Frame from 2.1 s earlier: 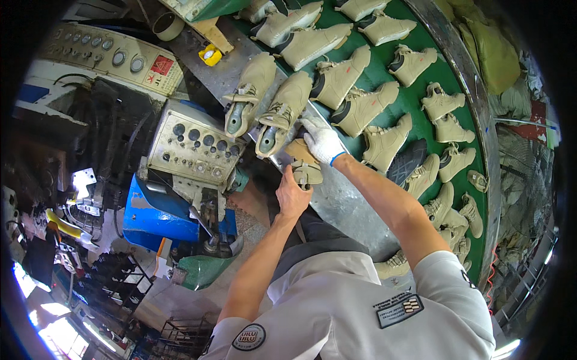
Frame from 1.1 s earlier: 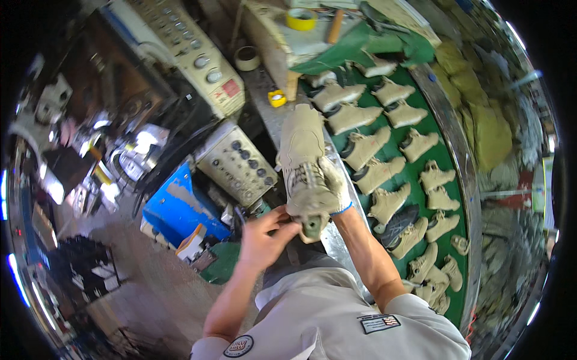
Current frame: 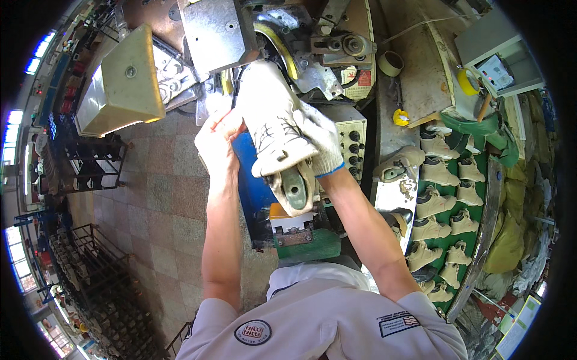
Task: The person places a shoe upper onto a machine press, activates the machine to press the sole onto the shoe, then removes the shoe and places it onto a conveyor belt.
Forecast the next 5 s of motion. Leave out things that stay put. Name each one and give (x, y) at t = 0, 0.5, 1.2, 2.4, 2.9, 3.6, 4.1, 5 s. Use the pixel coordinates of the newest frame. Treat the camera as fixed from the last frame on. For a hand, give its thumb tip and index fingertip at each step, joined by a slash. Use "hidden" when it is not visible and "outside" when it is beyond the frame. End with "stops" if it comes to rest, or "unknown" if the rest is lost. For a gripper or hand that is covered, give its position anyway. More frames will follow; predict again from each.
beige shoe upper on a last: (277, 133) (266, 130) (266, 129) (266, 130) (271, 136) (273, 140) (253, 139) (259, 123)
beige shoe upper on a last: (399, 164) (399, 164) (399, 164) (399, 164) (399, 164) (399, 164) (407, 158) (365, 196)
left hand: (237, 123)/(229, 110) (259, 141)/(266, 131) (260, 136)/(264, 128) (261, 141)/(268, 135) (259, 136)/(274, 134) (240, 163)/(227, 144) (258, 156)/(228, 136) (264, 159)/(236, 132)
right hand: (297, 114)/(291, 103) (287, 114)/(284, 107) (290, 115)/(278, 115) (289, 117)/(278, 120) (292, 119)/(283, 125) (399, 184)/(401, 185) (397, 163)/(397, 163) (388, 190)/(371, 180)

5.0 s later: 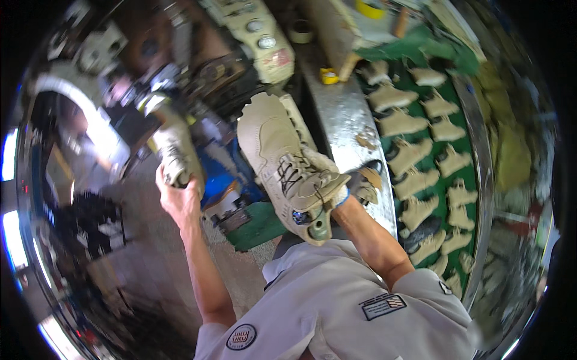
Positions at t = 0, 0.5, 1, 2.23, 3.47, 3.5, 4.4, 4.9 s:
beige shoe upper on a last: (176, 148) hidden hidden hidden (336, 224) (347, 224) (402, 309) (389, 307)
beige shoe upper on a last: (287, 166) (217, 164) (200, 145) (213, 139) hidden hidden (247, 182) (440, 263)
left hand: (190, 174)/(162, 163) (183, 166)/(180, 156) (191, 158)/(193, 146) (194, 165)/(205, 158) (181, 185)/(162, 172) (184, 179)/(163, 166) (252, 193)/(239, 176) (453, 283)/(453, 273)
right hand: (306, 152)/(288, 150) (225, 145)/(219, 139) (202, 126)/(197, 130) (220, 128)/(218, 132) (334, 228)/(314, 207) (343, 222)/(327, 207) (420, 316)/(420, 306) (374, 301)/(368, 309)

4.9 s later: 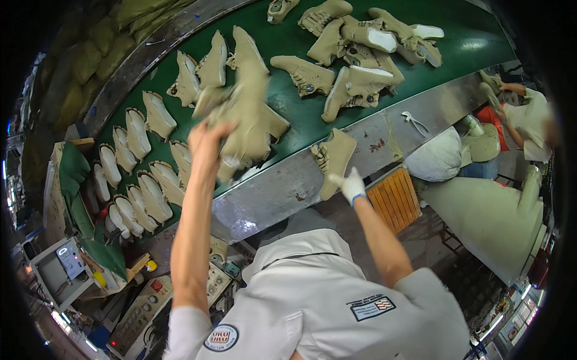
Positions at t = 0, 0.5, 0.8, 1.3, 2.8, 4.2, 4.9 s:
beige shoe upper on a last: (334, 160) (370, 121) (365, 15) (365, 15) (365, 15) hidden hidden
beige shoe upper on a last: (242, 112) (320, 45) (320, 45) (320, 45) (320, 45) hidden hidden
black shoe upper on a last: (237, 138) (237, 138) (237, 138) (242, 133) (199, 195) (182, 308) (209, 348)
beige shoe upper on a last: (246, 50) (246, 50) (246, 50) (246, 50) (247, 54) (184, 101) (184, 101)
left hand: (232, 123)/(226, 113) (223, 107)/(227, 112) (221, 164)/(225, 165) (241, 135)/(220, 133) (196, 196)/(194, 194) (173, 339)/(170, 334) (208, 358)/(211, 356)
right hand: (331, 177)/(354, 166) (369, 144)/(371, 134) (307, 95)/(313, 92) (258, 111)/(264, 102) (241, 58)/(261, 48) (182, 311)/(183, 306) (198, 350)/(199, 346)

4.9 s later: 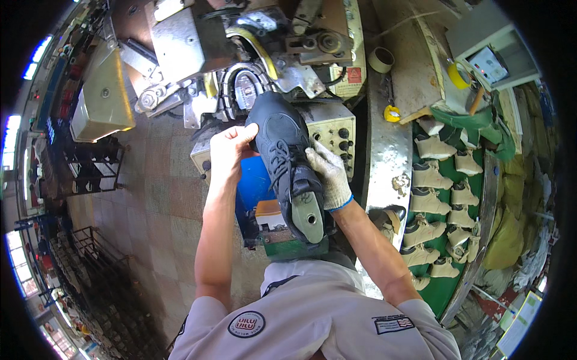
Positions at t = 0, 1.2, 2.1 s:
black shoe upper on a last: (287, 162) (258, 137) (241, 135)
left hand: (255, 127)/(254, 134) (233, 129)/(255, 131) (221, 139)/(230, 146)
right hand: (308, 152)/(299, 141) (276, 116)/(268, 119) (311, 156)/(311, 148)

